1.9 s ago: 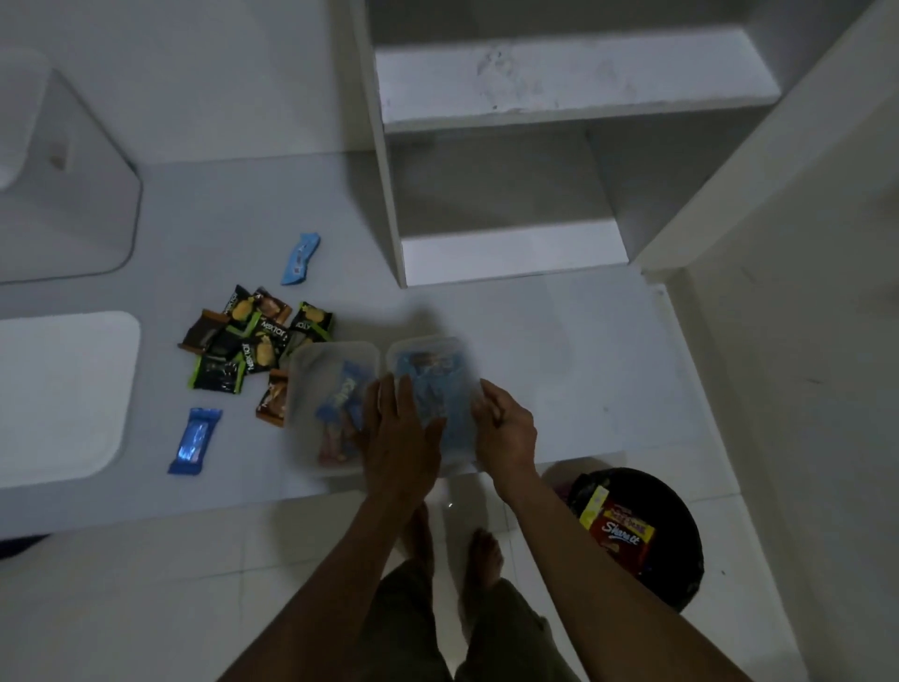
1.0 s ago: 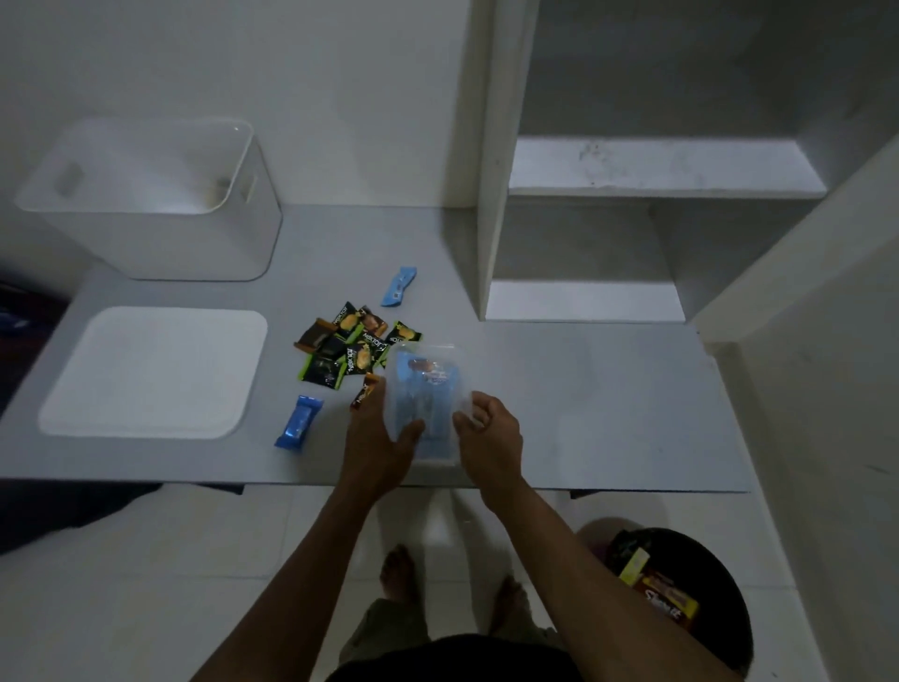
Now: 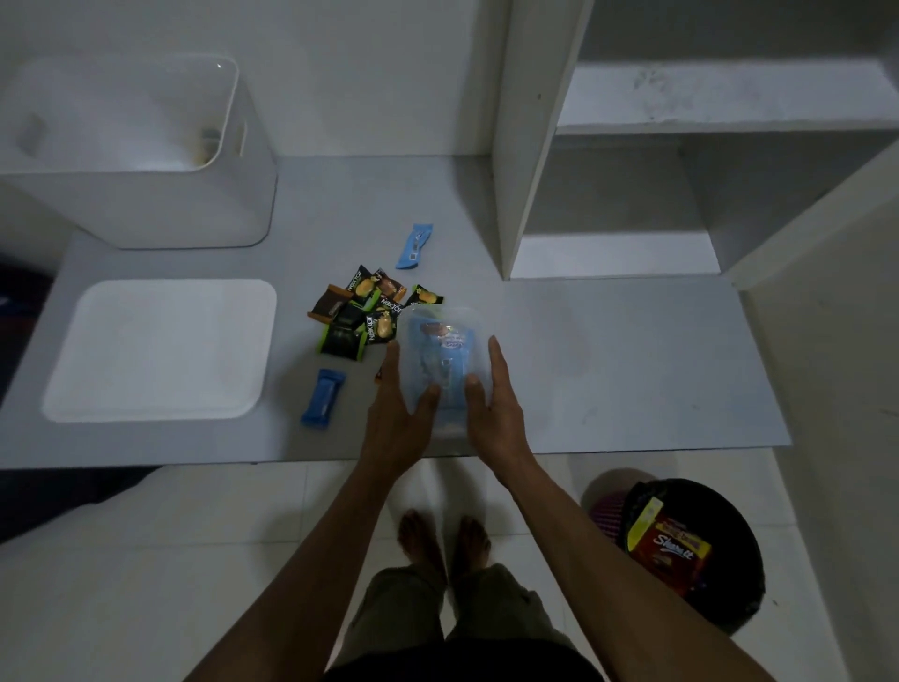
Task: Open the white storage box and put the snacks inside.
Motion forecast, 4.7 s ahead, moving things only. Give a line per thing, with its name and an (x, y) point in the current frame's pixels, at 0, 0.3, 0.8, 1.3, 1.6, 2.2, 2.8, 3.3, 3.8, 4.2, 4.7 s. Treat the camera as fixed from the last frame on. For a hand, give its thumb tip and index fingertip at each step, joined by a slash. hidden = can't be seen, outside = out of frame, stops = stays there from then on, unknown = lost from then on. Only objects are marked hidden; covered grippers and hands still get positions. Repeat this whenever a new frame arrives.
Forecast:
clear container of light blue snacks: (444, 363) (366, 340) (62, 301) outside outside (118, 158) (140, 169) (136, 151) stops
clear container of mixed snacks: hidden hidden hidden (47, 221) (74, 150) (166, 229) hidden hidden hidden hidden hidden
left hand: (441, 379)/(402, 336) (344, 347)/(299, 309) outside outside outside (76, 148)/(59, 124) (96, 156)/(75, 127) (0, 90)/outside (43, 166)/(35, 131) (276, 323)/(262, 291) (341, 364)/(318, 338)
right hand: (475, 368)/(495, 334) (388, 346)/(408, 300) (14, 305)/(64, 244) outside outside (90, 137)/(132, 112) (125, 163)/(166, 134) (53, 113)/(92, 83) (139, 175)/(190, 150) (376, 298)/(420, 280) (367, 335)/(403, 303)

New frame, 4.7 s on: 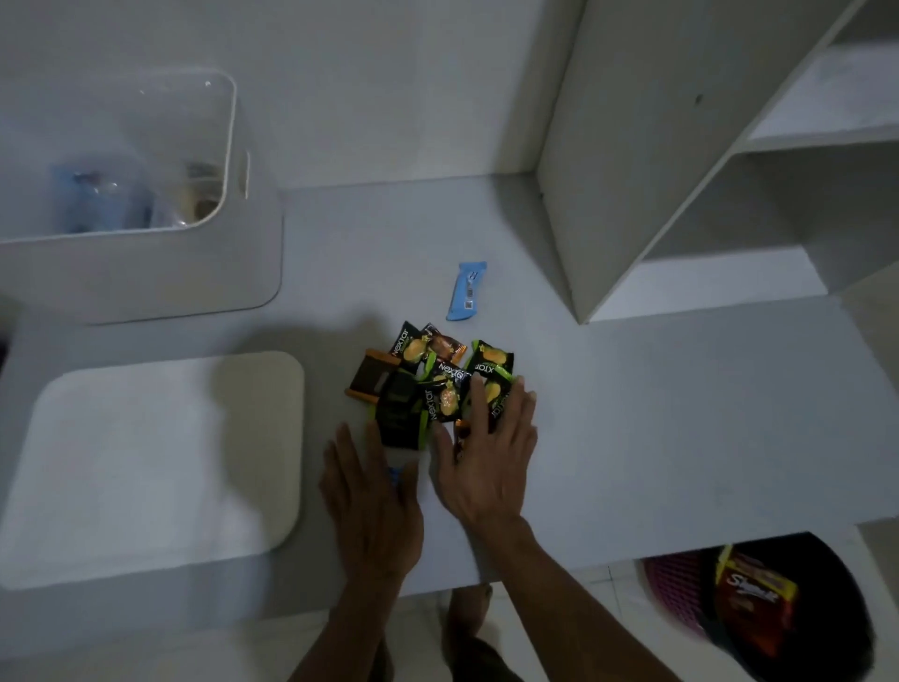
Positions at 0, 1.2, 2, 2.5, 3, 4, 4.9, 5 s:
handful of dark snack packets with a blue bar: (393, 405) (391, 377) (384, 367) (119, 214) (126, 169) (176, 243) stops
handful of black and green snack packets: (475, 389) (455, 382) (462, 372) (229, 175) (96, 122) (129, 191) hidden hidden
pair of black and brown snack packets: (427, 345) (427, 345) (427, 345) (427, 345) (427, 345) (427, 345) (429, 324) (431, 323)
left hand: (408, 463)/(370, 427) (418, 384)/(399, 366) (402, 373)/(379, 354) (84, 202)/(30, 176) (59, 126)/(39, 114) (261, 213)/(265, 208) (437, 323)/(417, 315) (440, 323)/(423, 322)
right hand: (439, 421)/(479, 374) (442, 384)/(464, 373) (450, 365)/(475, 339) (221, 168)/(270, 126) (95, 127)/(141, 101) (453, 226)/(478, 218) (467, 289)/(476, 266) (465, 288)/(473, 265)

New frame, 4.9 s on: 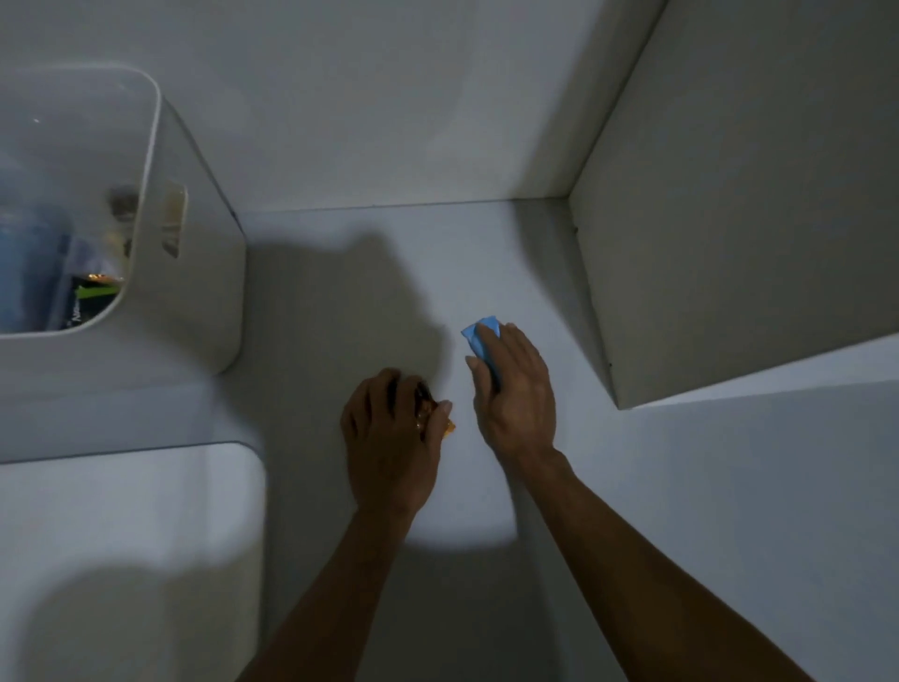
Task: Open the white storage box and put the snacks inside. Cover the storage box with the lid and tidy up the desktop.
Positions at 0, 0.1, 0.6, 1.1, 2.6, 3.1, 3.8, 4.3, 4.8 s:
pair of black and brown snack packets: (428, 412) (431, 410) (421, 421) (67, 292) hidden hidden hidden hidden hidden
light blue snack packet: (483, 342) (479, 343) (487, 351) (308, 171) outside outside hidden hidden hidden
white storage box lid: (119, 570) (119, 570) (119, 570) (119, 570) (119, 570) (119, 570) (108, 595) outside outside
left hand: (438, 407)/(413, 393) (442, 406)/(420, 402) (410, 404)/(412, 383) (102, 253)/(39, 185) outside outside outside outside unknown
right hand: (478, 361)/(489, 330) (475, 361)/(486, 330) (478, 367)/(492, 334) (290, 198)/(328, 124) outside outside/(215, 663) outside/(257, 615) outside unknown

